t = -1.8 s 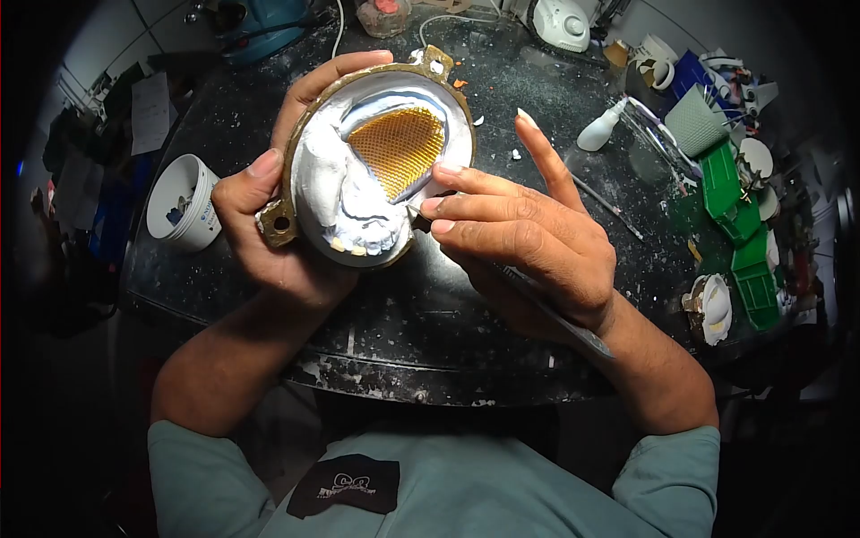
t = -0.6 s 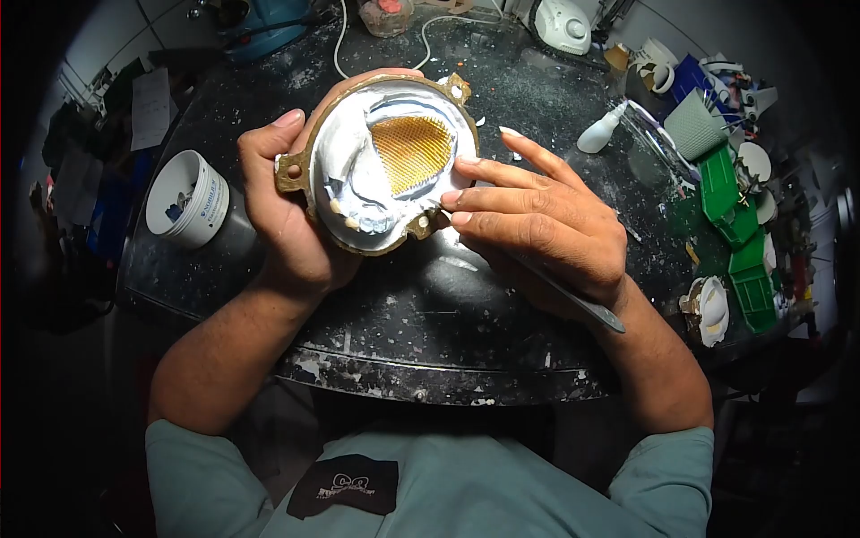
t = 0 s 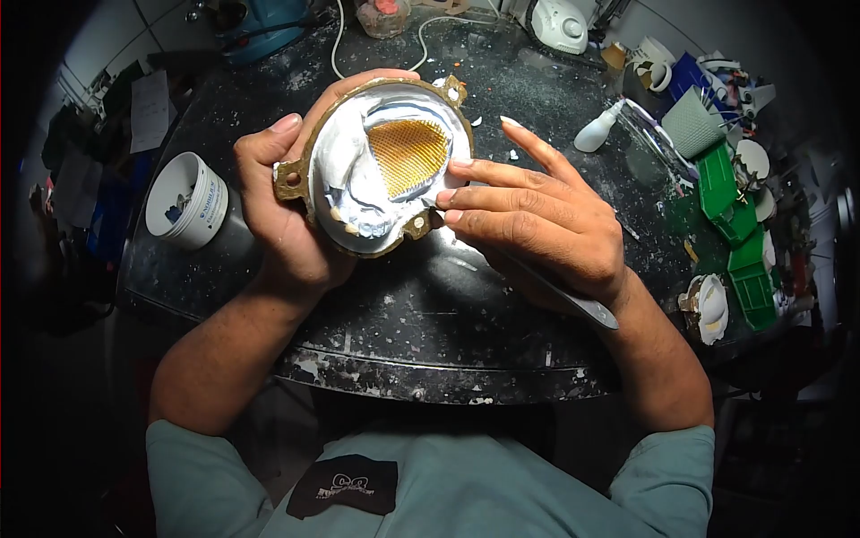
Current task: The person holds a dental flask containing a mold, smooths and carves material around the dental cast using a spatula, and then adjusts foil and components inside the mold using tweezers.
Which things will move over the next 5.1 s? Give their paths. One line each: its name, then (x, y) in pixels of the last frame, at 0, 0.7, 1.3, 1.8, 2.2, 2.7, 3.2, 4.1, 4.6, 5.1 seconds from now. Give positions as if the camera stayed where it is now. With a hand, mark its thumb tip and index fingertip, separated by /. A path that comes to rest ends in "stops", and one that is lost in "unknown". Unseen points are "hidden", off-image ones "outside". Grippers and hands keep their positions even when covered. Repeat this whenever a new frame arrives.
brass dental flask with plaster mold and gold mesh: (386, 165) (397, 155) (385, 146) (330, 138) (337, 136) (383, 143) (383, 148) (378, 151) (379, 155) (373, 145)
flat-handled metal carving tool: (532, 270) (556, 248) (536, 249) (525, 270) (503, 261) (534, 288) (521, 272) (524, 271) (539, 275) (593, 237)
left hand: (270, 117)/(372, 90) (295, 85)/(420, 89) (269, 76)/(398, 80) (290, 125)/(293, 80) (285, 103)/(345, 91) (301, 60)/(422, 87) (291, 61)/(415, 85) (300, 64)/(411, 87) (303, 69)/(413, 96) (308, 79)/(420, 85)
right hand: (464, 235)/(458, 222) (491, 210)/(491, 202) (475, 214)/(477, 206) (501, 231)/(508, 222) (494, 244)/(506, 232) (493, 243)/(492, 222) (479, 235)/(474, 220) (480, 230)/(479, 217) (483, 231)/(488, 219) (525, 183)/(532, 179)

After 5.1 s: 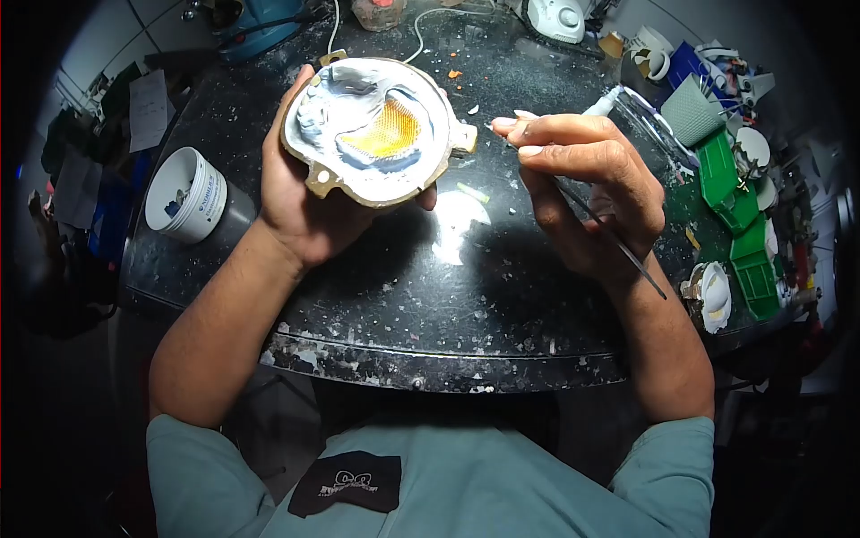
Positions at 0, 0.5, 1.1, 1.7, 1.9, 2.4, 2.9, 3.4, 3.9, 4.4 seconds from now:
brass dental flask with plaster mold and gold mesh: (368, 132) (396, 121) (391, 131) (394, 141) (394, 143) (393, 143) (392, 144) (394, 147) stops
flat-handled metal carving tool: (591, 218) (569, 232) (553, 234) (541, 250) (542, 252) (543, 254) (533, 254) (526, 267) (550, 238) (545, 235)
left hand: (303, 69)/(415, 73) (320, 75)/(424, 84) (313, 71)/(419, 80) (314, 72)/(429, 89) (313, 73)/(428, 90) unknown
right hand: (521, 165)/(528, 159) (507, 186)/(510, 181) (494, 195)/(491, 190) (481, 211)/(483, 207) (482, 213)/(482, 209) (486, 217)/(480, 213) (474, 219)/(477, 213) (480, 225)/(484, 218) (491, 193)/(490, 191) (493, 194)/(491, 188)

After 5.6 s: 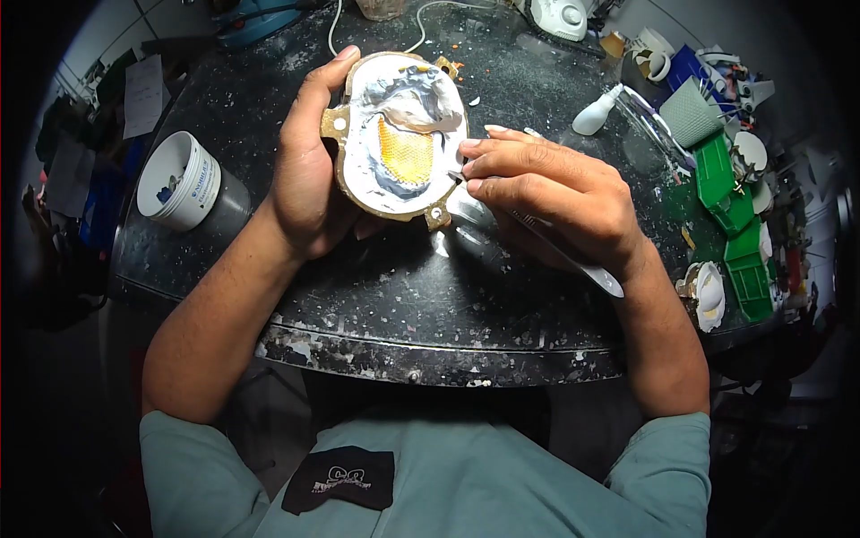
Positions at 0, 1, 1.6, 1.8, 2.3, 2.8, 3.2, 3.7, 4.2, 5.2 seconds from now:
brass dental flask with plaster mold and gold mesh: (402, 136) (417, 149) (418, 157) (415, 156) (426, 176) (433, 234) (433, 239) (434, 237) (436, 237) (434, 202)
flat-handled metal carving tool: (540, 231) (544, 188) (544, 202) (547, 200) (553, 206) (554, 209) (553, 205) (556, 207) (563, 215) (550, 206)
left hand: (342, 54)/(436, 96) (357, 71)/(446, 112) (355, 77)/(441, 111) (349, 76)/(439, 101) (396, 89)/(473, 149) (426, 145)/(465, 230) (435, 144)/(463, 245) (435, 146)/(456, 244) (435, 144)/(457, 243) (409, 114)/(473, 198)
right hand: (489, 196)/(485, 184) (490, 174)/(493, 160) (483, 180)/(487, 176) (486, 183)/(490, 172) (488, 186)/(482, 162) (482, 210)/(476, 187) (487, 220)/(478, 197) (485, 216)/(479, 192) (499, 212)/(493, 198) (491, 190)/(486, 179)

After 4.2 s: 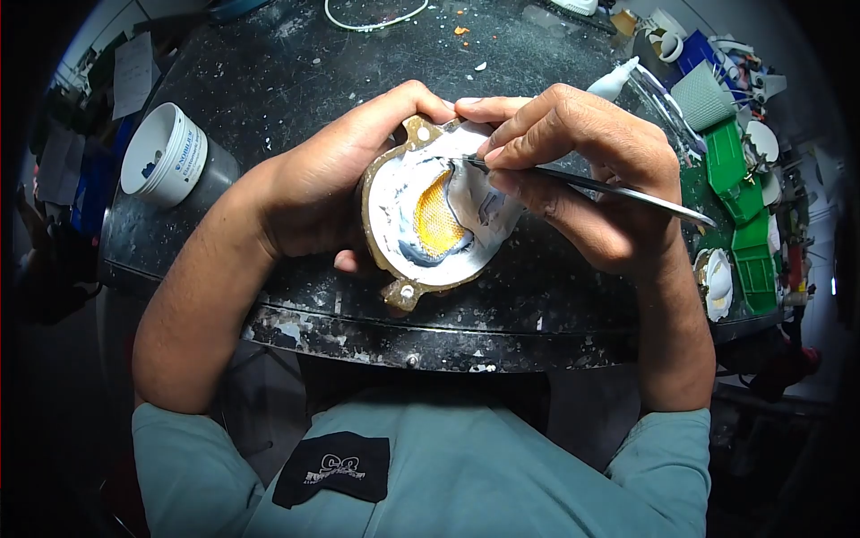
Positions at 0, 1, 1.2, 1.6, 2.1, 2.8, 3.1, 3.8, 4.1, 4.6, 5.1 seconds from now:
brass dental flask with plaster mold and gold mesh: (439, 206) (438, 166) (436, 162) (437, 152) (437, 142) (440, 146) (439, 147) (441, 152) (442, 154) (440, 133) (436, 130)
flat-handled metal carving tool: (586, 184) (569, 173) (568, 174) (566, 182) (560, 172) (561, 182) (567, 184) (580, 187) (587, 191) (600, 163) (575, 158)
left hand: (440, 101)/(463, 213) (411, 69)/(481, 164) (407, 64)/(482, 151) (396, 60)/(483, 132) (395, 51)/(487, 123) (397, 54)/(487, 133) (398, 55)/(484, 139) (396, 59)/(485, 139) (405, 68)/(482, 139) (395, 43)/(480, 86) (394, 41)/(470, 76)
right hand: (513, 178)/(507, 161) (503, 154)/(499, 140) (495, 158)/(501, 145) (490, 157)/(504, 146) (483, 149)/(497, 137) (489, 165)/(504, 148) (493, 170)/(510, 155) (505, 168)/(513, 156) (508, 178)/(522, 162) (520, 159)/(516, 134) (502, 153)/(500, 136)

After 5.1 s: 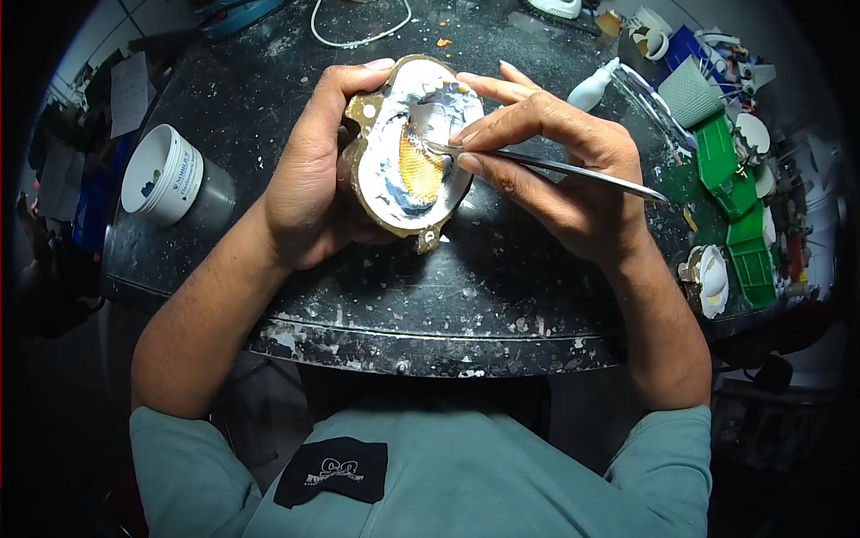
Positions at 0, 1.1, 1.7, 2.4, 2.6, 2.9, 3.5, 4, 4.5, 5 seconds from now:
brass dental flask with plaster mold and gold mesh: (414, 145) (421, 155) (412, 144) (414, 147) (416, 148) (408, 142) (401, 130) (403, 135) (398, 131) (398, 122)
flat-handled metal carving tool: (548, 165) (561, 188) (576, 161) (562, 178) (562, 189) (565, 170) (554, 165) (553, 178) (562, 161) (556, 180)
left hand: (367, 63)/(446, 90) (379, 72)/(454, 105) (357, 64)/(447, 92) (365, 56)/(452, 100) (364, 58)/(454, 105) (339, 53)/(443, 92) (340, 60)/(429, 89) (332, 57)/(433, 92) (305, 67)/(420, 74) (279, 75)/(390, 58)
right hand: (476, 164)/(473, 149) (497, 181)/(503, 168) (499, 166)/(509, 146) (488, 171)/(493, 163) (493, 172)/(498, 169) (496, 164)/(504, 159) (486, 161)/(491, 146) (492, 169)/(482, 134) (492, 155)/(502, 140) (484, 155)/(501, 136)

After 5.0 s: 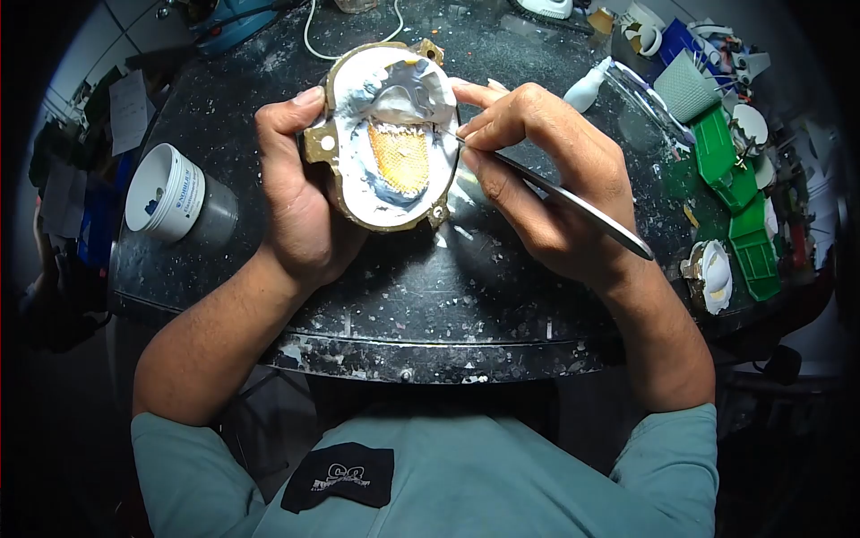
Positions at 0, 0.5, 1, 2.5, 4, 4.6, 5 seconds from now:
brass dental flask with plaster mold and gold mesh: (391, 136) (380, 132) (392, 142) (386, 140) (397, 152) (397, 149) (400, 155)
flat-handled metal carving tool: (548, 187) (565, 164) (548, 173) (548, 164) (543, 179) (563, 169) (563, 187)
left hand: (272, 94)/(381, 72) (313, 81)/(424, 83) (298, 85)/(411, 86) (301, 83)/(407, 80) (354, 61)/(426, 109) stops
right hand: (476, 165)/(492, 146) (485, 146)/(491, 137) (472, 158)/(491, 143) (470, 158)/(478, 142) (475, 180)/(476, 171) (485, 179)/(484, 168) (485, 188)/(485, 182)

